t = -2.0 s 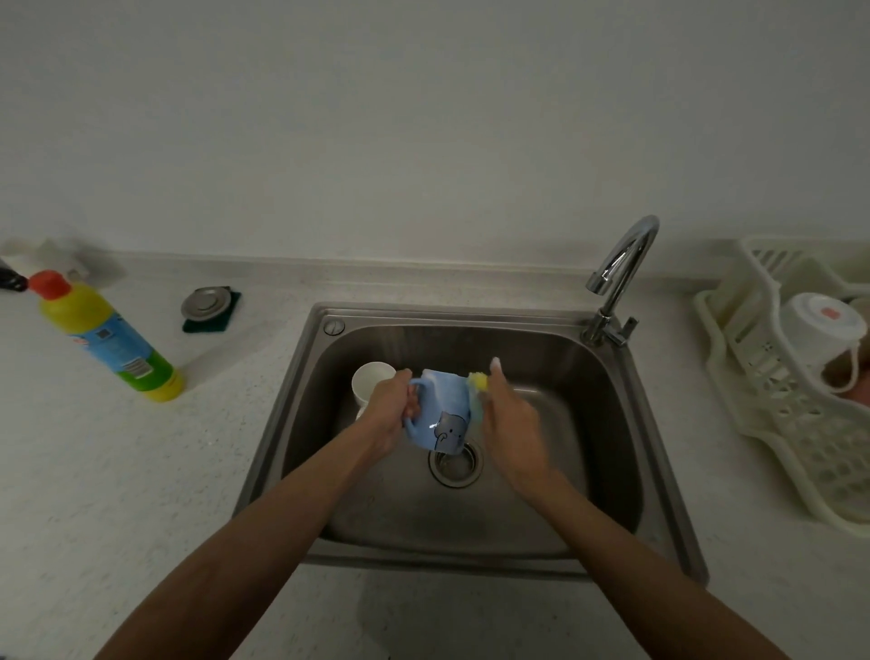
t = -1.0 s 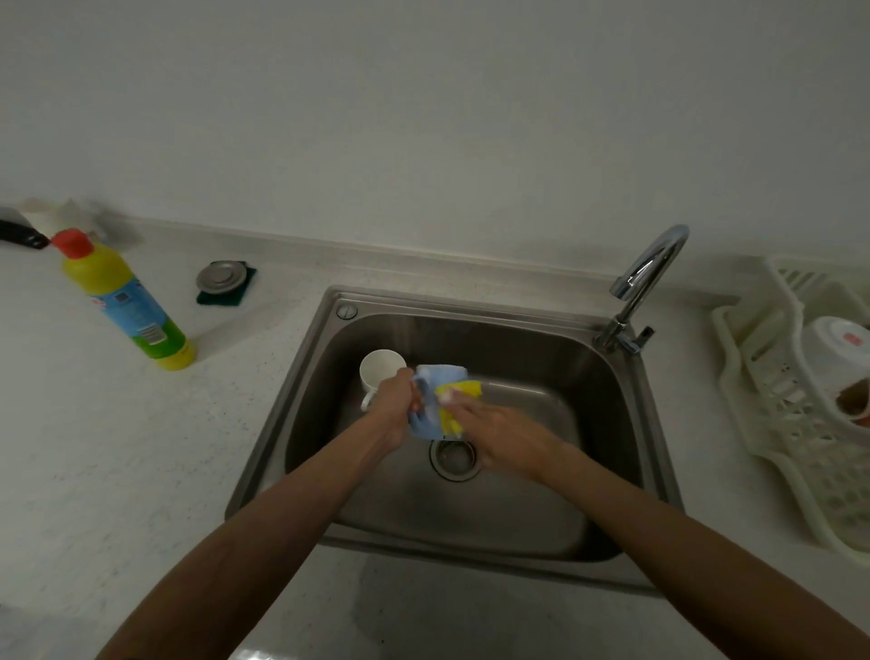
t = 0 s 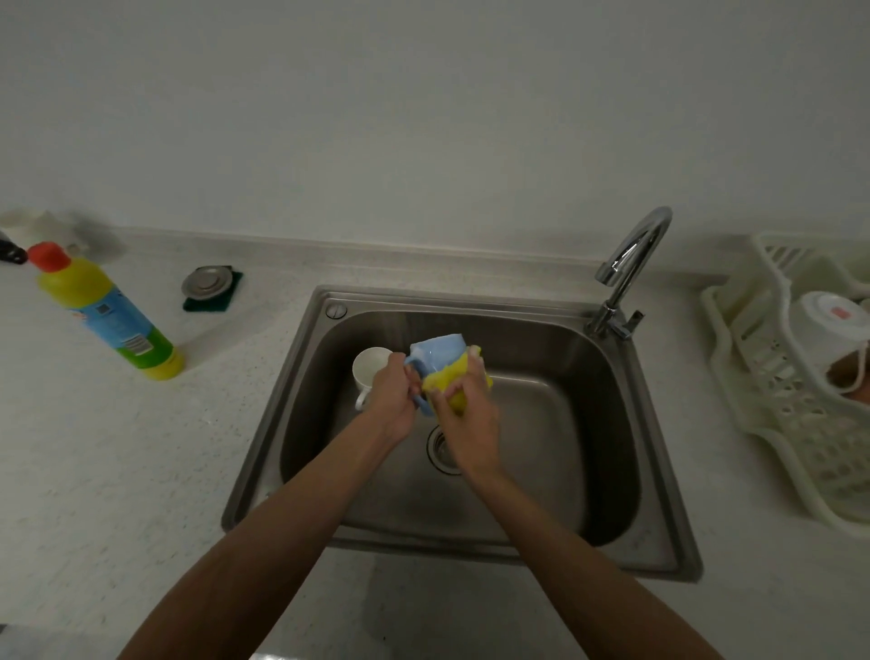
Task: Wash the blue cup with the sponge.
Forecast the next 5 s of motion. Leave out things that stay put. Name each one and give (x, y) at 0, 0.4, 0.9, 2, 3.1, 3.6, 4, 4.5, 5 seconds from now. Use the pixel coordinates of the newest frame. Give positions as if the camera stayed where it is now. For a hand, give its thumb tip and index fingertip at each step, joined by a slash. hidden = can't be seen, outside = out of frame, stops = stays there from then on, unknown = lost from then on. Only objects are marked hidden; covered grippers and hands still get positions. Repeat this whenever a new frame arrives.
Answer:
light blue mug with cartoon print: (436, 362) (444, 373) (441, 397) (450, 378) (462, 383) (469, 389) (465, 404) (459, 420) (479, 393)
yellow and green sponge: (454, 380) (456, 395) (464, 355) (472, 367) (480, 402) (489, 402) (500, 370) (487, 397) (501, 372)
left hand: (407, 360)/(412, 369) (412, 370)/(416, 379) (421, 371)/(425, 382) (430, 376)/(433, 378) (436, 377)/(441, 386) (444, 386)/(455, 392) (430, 377)/(436, 394) (432, 382)/(435, 404) (452, 409)/(466, 416)
right hand: (429, 387)/(473, 347) (430, 403)/(451, 391) (450, 364)/(465, 358) (456, 374)/(484, 349) (459, 406)/(486, 382) (462, 408)/(509, 380) (497, 359)/(488, 359) (480, 396)/(491, 396) (501, 376)/(502, 366)

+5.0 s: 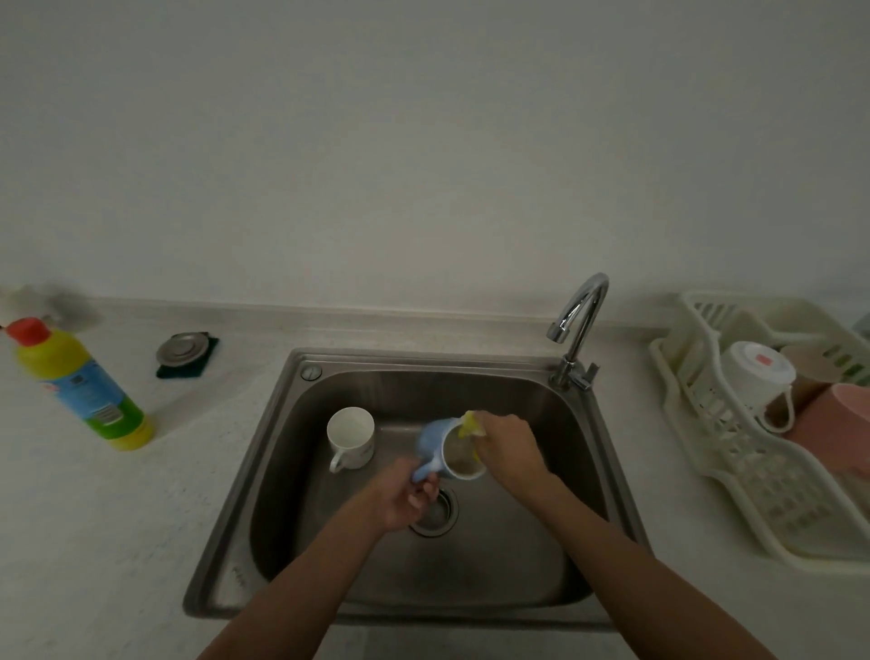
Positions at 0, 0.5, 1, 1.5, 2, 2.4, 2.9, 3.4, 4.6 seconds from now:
light blue mug with cartoon print: (450, 448) (429, 435) (409, 441) (410, 443) (406, 409) (427, 419) (419, 415) (441, 406) (453, 421)
yellow and green sponge: (470, 426) (451, 434) (430, 437) (427, 435) (432, 418) (452, 394) (442, 408) (469, 402) (488, 417)
left hand: (424, 465)/(438, 471) (430, 452)/(437, 474) (412, 454)/(410, 466) (412, 449)/(410, 463) (388, 419)/(387, 416) (394, 425)/(400, 432) (416, 425)/(409, 427) (417, 410)/(417, 416) (424, 424)/(426, 429)
right hand: (470, 429)/(470, 420) (440, 462)/(436, 415) (432, 464)/(421, 426) (430, 461)/(419, 429) (419, 417)/(421, 420) (446, 382)/(436, 401) (432, 429)/(440, 390) (464, 397)/(464, 389) (481, 411)/(468, 416)

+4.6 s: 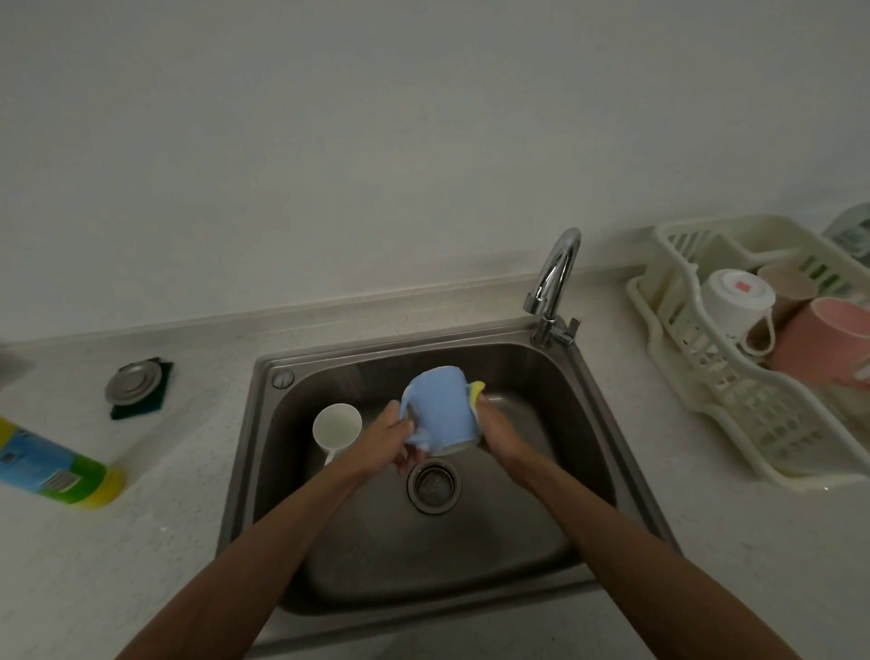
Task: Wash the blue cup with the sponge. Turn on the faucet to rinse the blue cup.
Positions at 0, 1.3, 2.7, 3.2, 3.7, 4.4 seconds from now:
light blue mug with cartoon print: (440, 410) (413, 473) (457, 485) (443, 476) (396, 417) (408, 406)
yellow and green sponge: (476, 397) (420, 418) (468, 435) (493, 432) (424, 345) (404, 325)
left hand: (411, 419)/(414, 423) (386, 417)/(395, 444) (432, 437)/(436, 453) (395, 454)/(390, 450) (350, 403)/(365, 415) (372, 402)/(382, 407)
right hand: (467, 394)/(454, 398) (410, 438)/(415, 410) (486, 438)/(478, 454) (502, 436)/(503, 457) (445, 332)/(438, 334) (451, 383)/(436, 355)

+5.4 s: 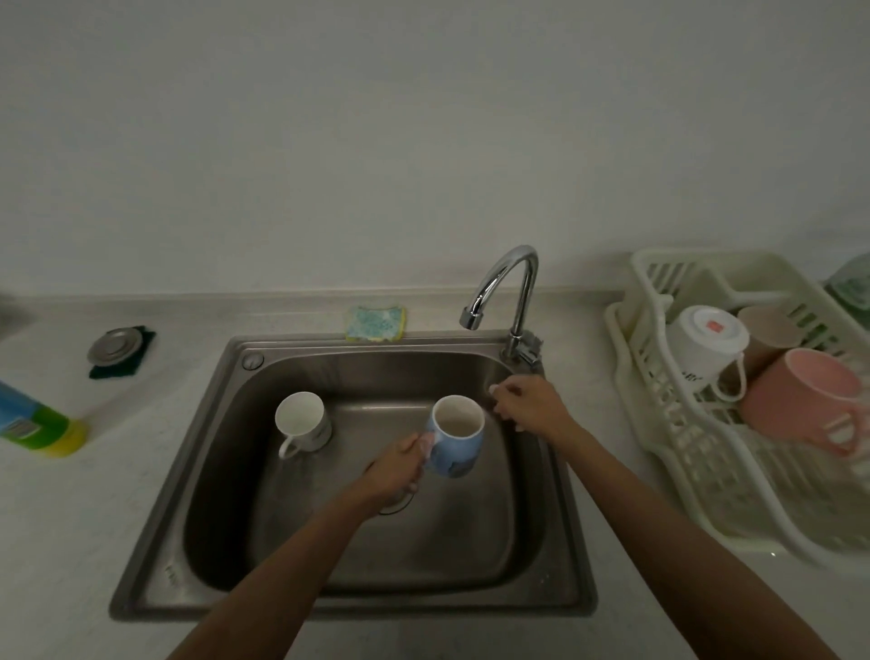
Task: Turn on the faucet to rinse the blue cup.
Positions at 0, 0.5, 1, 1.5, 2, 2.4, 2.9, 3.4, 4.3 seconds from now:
light blue mug with cartoon print: (455, 435) (455, 406) (453, 401) (444, 400) (427, 380) (454, 382) (482, 429) (465, 429) (432, 398)
left hand: (435, 432)/(434, 455) (442, 405)/(438, 430) (438, 400)/(437, 424) (430, 399)/(433, 417) (423, 398)/(417, 407) (441, 405)/(452, 418) (463, 391)/(457, 405) (446, 417)/(444, 441) (425, 397)/(407, 407)
right hand: (493, 387)/(496, 404) (536, 346)/(538, 344) (530, 357)/(528, 353) (473, 383)/(470, 398) (448, 389)/(449, 372) (452, 399)/(477, 360) (468, 394)/(482, 391) (465, 397)/(473, 417) (455, 386)/(455, 388)

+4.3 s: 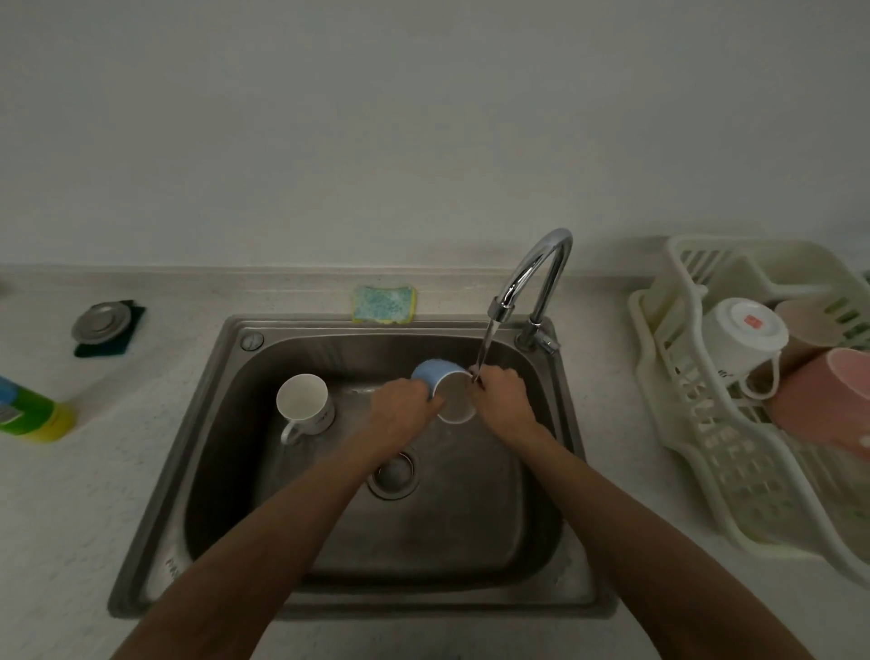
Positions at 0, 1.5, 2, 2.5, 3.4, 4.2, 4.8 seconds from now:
light blue mug with cartoon print: (446, 388) (497, 395) (472, 398) (455, 380) (479, 403) (483, 420) (484, 420)
left hand: (439, 388)/(419, 397) (466, 397)/(474, 412) (459, 417)/(463, 424) (439, 404)/(433, 376) (468, 412)/(469, 430) (452, 406)/(451, 418) (461, 395)/(452, 404)
right hand: (472, 377)/(470, 377) (505, 377)/(518, 372) (467, 407)/(488, 372) (442, 415)/(477, 353) (480, 399)/(499, 379) (475, 387)/(482, 401) (473, 387)/(483, 411)

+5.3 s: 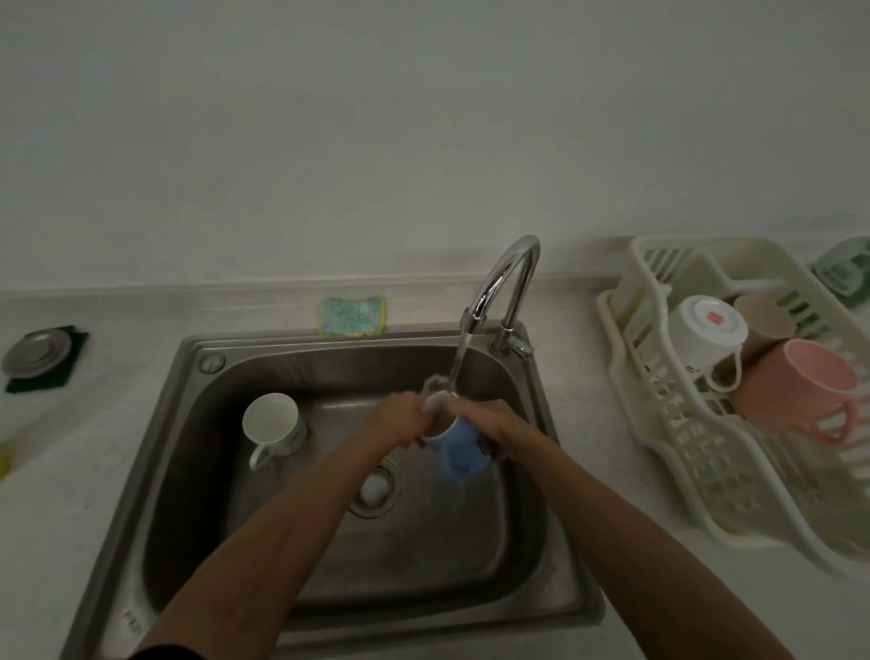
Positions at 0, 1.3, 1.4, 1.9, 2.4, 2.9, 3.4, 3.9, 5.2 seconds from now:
light blue mug with cartoon print: (455, 437) (427, 420) (433, 423) (448, 417) (460, 417) (446, 422) (451, 422) (448, 430) (445, 420)
left hand: (430, 415)/(419, 432) (422, 433)/(418, 449) (421, 432)/(423, 451) (434, 440)/(442, 452) (431, 403)/(448, 410) (435, 395)/(431, 401) (423, 395)/(430, 400) (442, 403)/(433, 412) (438, 398)/(437, 402)
right hand: (439, 400)/(449, 421) (439, 409)/(438, 389) (447, 411)/(442, 395) (471, 392)/(453, 401) (460, 453)/(491, 433) (458, 395)/(474, 393) (456, 398)/(463, 401) (449, 407)/(472, 410) (458, 396)/(472, 395)

